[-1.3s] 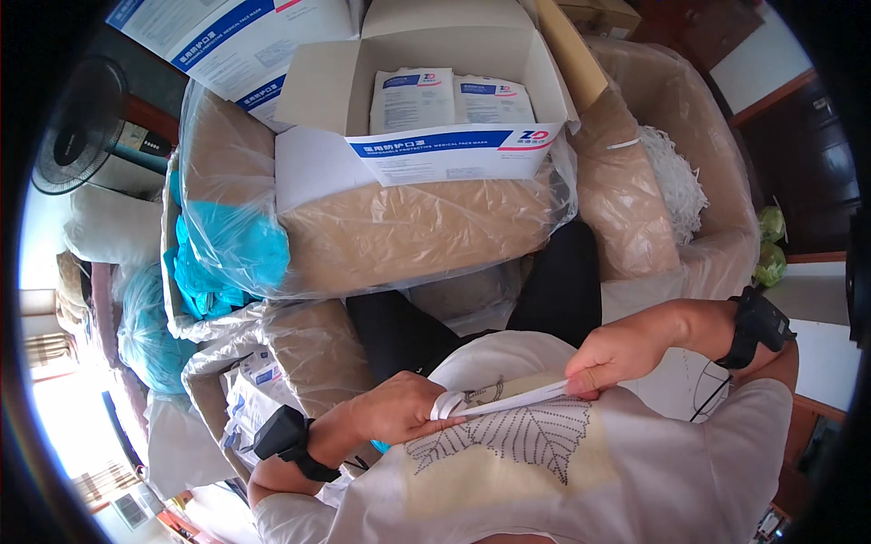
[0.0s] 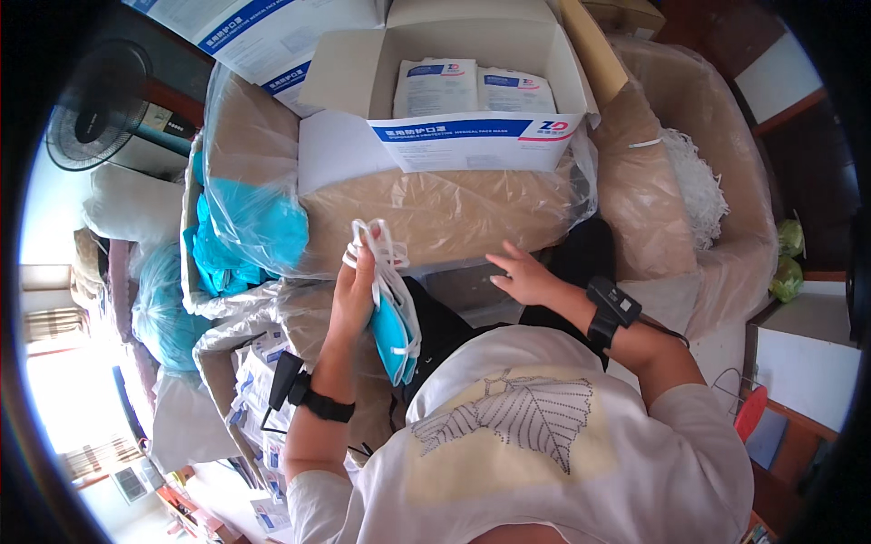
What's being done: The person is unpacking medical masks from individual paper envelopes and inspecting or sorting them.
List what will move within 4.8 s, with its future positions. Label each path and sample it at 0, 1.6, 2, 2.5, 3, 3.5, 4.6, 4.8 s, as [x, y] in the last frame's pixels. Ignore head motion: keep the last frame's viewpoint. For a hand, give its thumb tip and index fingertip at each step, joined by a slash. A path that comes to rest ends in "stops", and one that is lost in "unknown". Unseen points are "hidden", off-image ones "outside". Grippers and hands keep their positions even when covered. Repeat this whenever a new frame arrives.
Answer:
teal folded masks: [395, 333] [440, 285] [310, 276] [355, 283] [393, 258] [441, 299] [277, 280] [228, 268]
white elastic mask straps: [380, 256] [495, 241] [633, 161] [399, 229] [431, 209] [455, 242] [754, 115] [726, 146]
left hand: [358, 247]/[379, 234] [414, 229]/[418, 248] [289, 234]/[312, 232] [351, 224]/[373, 234] [380, 228]/[382, 211] [426, 238]/[424, 242] [234, 276]/[255, 250] [201, 284]/[212, 263]
right hand: [491, 281]/[487, 260] [480, 275]/[472, 291] [600, 175]/[586, 217] [404, 260]/[398, 241] [434, 231]/[440, 216] [455, 243]/[456, 264] [754, 148]/[746, 133] [751, 156]/[756, 152]

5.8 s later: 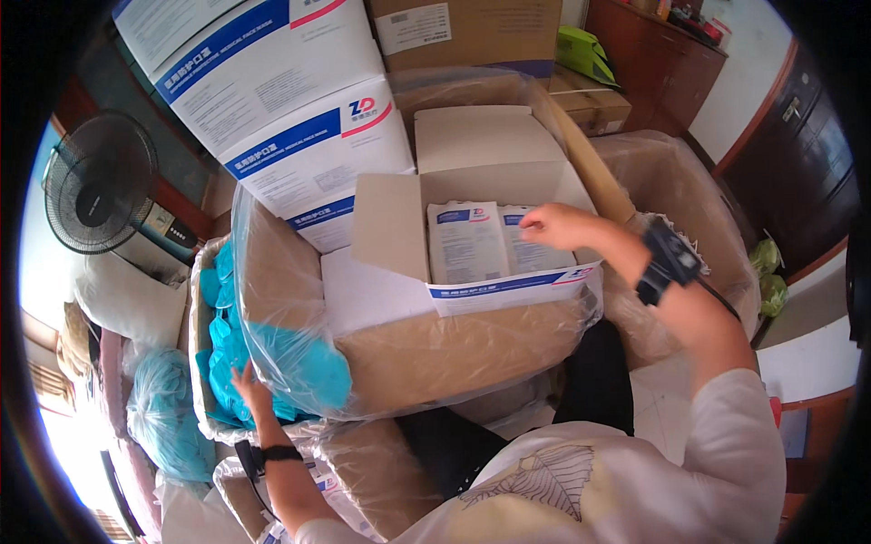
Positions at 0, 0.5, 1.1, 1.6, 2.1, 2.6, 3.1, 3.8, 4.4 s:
white paper mask envelopes: [465, 242] [444, 241] [562, 276] [563, 409] [535, 336] [580, 279] [456, 331] [516, 440] [515, 429]
left hand: [260, 372]/[251, 363] [365, 382]/[365, 368] [492, 274]/[473, 236] [532, 374]/[528, 356] [503, 291]/[492, 277] [457, 201]/[434, 174] [455, 296]/[444, 295] [518, 394]/[510, 391] [487, 362]/[491, 368]
right hand: [523, 236]/[528, 232] [468, 227]/[479, 224] [595, 256]/[591, 252] [574, 358]/[564, 328] [553, 272]/[549, 254] [602, 220]/[595, 208] [525, 283]/[517, 277] [535, 397]/[543, 383] [561, 422]/[567, 411]

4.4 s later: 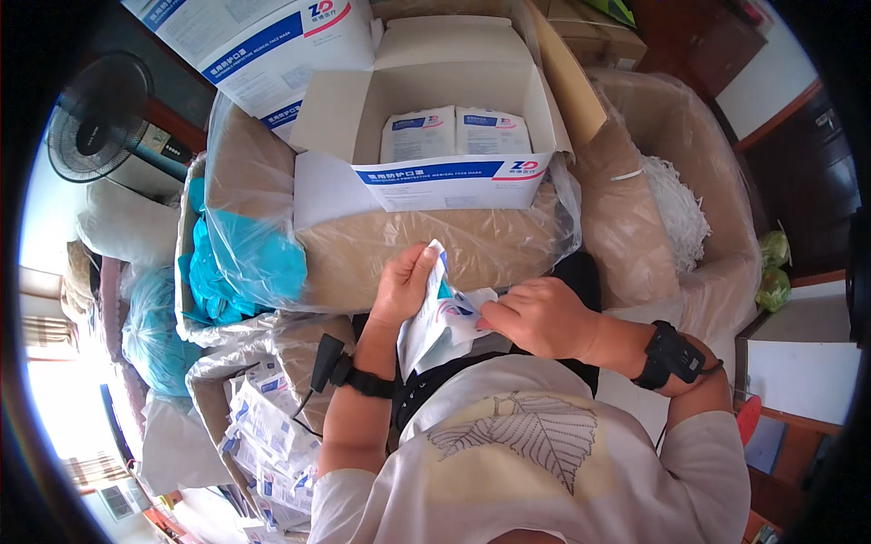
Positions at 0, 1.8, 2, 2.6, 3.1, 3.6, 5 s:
white paper mask envelopes: [438, 324] [350, 340] [340, 364] [265, 414] hidden hidden hidden
teal folded masks: [445, 290] [462, 165] [390, 329] [476, 176] [449, 236] [602, 206] [450, 330]
white elastic mask straps: hidden hidden hidden [458, 119] [467, 232] [554, 193] hidden
left hand: [432, 251]/[440, 262] [279, 326]/[297, 323] [281, 331]/[300, 334] [227, 423]/[235, 422] [276, 359]/[273, 344] [347, 309]/[344, 285] [414, 312]/[406, 289]
right hand: [492, 330]/[501, 319] [528, 152]/[504, 147] [408, 262]/[387, 249] [513, 159]/[491, 160] [519, 218]/[458, 221] [633, 237]/[627, 227] [455, 307]/[467, 300]

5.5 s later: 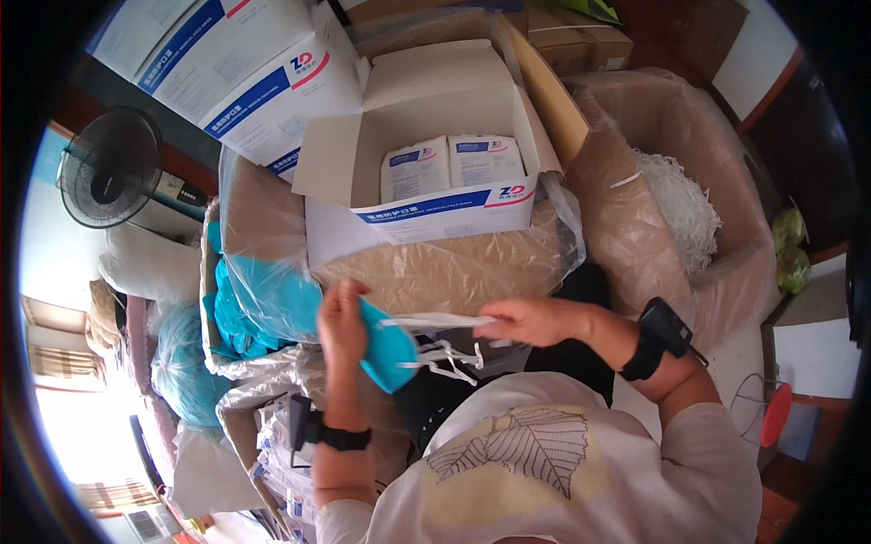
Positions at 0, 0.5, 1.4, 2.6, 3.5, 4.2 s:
teal folded masks: [385, 347] [343, 350] [305, 355] [438, 432] [477, 437] [425, 415]
white elastic mask straps: [442, 333] [401, 316] [396, 351] [467, 391] [532, 396] [450, 368]
left hand: [347, 280]/[365, 293] [306, 269]/[336, 286] [293, 294]/[295, 296] [459, 379]/[465, 398] [488, 414]/[488, 434] [435, 344]/[457, 349]
right hand: [484, 333]/[480, 336] [457, 299]/[460, 312] [453, 341]/[454, 359] [470, 391]/[485, 396] [593, 366]/[615, 373] [459, 367]/[455, 370]

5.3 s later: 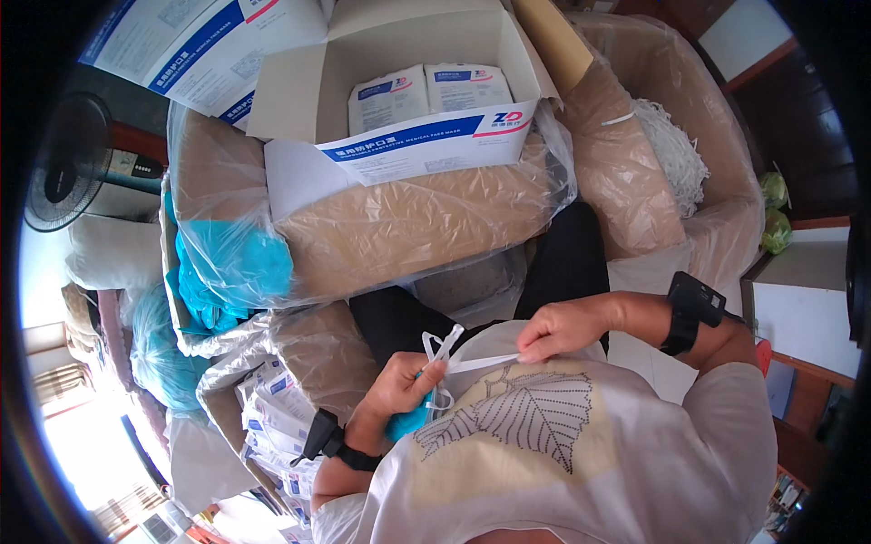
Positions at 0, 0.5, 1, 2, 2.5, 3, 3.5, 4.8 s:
teal folded masks: [408, 420] [392, 348] [380, 305] [438, 307] [403, 277] [356, 318] [367, 318] [366, 310]
white elastic mask straps: [456, 360] [359, 287] [418, 301] [429, 236] [443, 233] [399, 189] [376, 294] [396, 262]
left hand: [442, 368]/[435, 382] [339, 292]/[355, 273] [311, 273]/[332, 257] [415, 269]/[417, 268] [352, 246]/[370, 242] [287, 270]/[321, 272] [320, 269]/[337, 284] [283, 297]/[315, 247]
right hand: [526, 360]/[546, 363] [483, 274]/[483, 275] [417, 336]/[407, 333] [428, 252]/[412, 263] [445, 265]/[419, 273] [446, 200]/[428, 211] [393, 330]/[402, 325] [405, 284]/[404, 261]

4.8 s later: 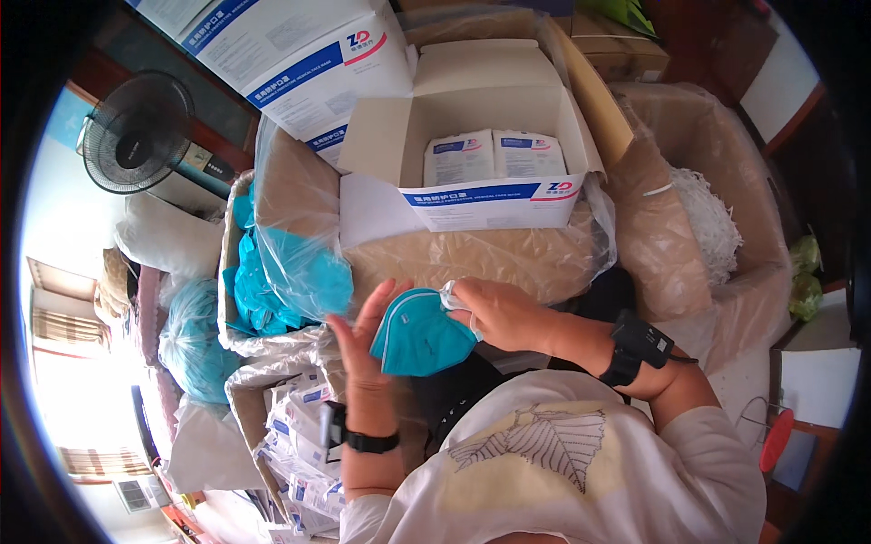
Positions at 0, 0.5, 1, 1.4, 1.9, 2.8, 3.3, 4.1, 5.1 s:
teal folded masks: [421, 335] [454, 353] [426, 322] [435, 340] [271, 327] hidden hidden hidden hidden
white elastic mask straps: [453, 298] [484, 331] [460, 331] [414, 287] [484, 379] hidden hidden hidden hidden
white paper mask envelopes: [528, 155] [528, 155] [528, 155] [528, 155] [528, 155] [528, 155] [528, 171] [538, 91] [478, 391]
left hand: [352, 308]/[386, 274] [440, 324]/[441, 316] [395, 280]/[396, 288] [422, 297]/[417, 295] [242, 331]/[254, 326] [248, 278]/[235, 273] [484, 212]/[472, 178] [471, 183]/[448, 150] [499, 346]/[490, 344]
right hand: [458, 318]/[461, 298] [476, 338]/[473, 335] [455, 342]/[475, 349] [434, 323]/[430, 317] [496, 339]/[505, 333] [638, 105]/[648, 116] [510, 165]/[523, 154] [565, 73]/[562, 59] [513, 349]/[529, 336]

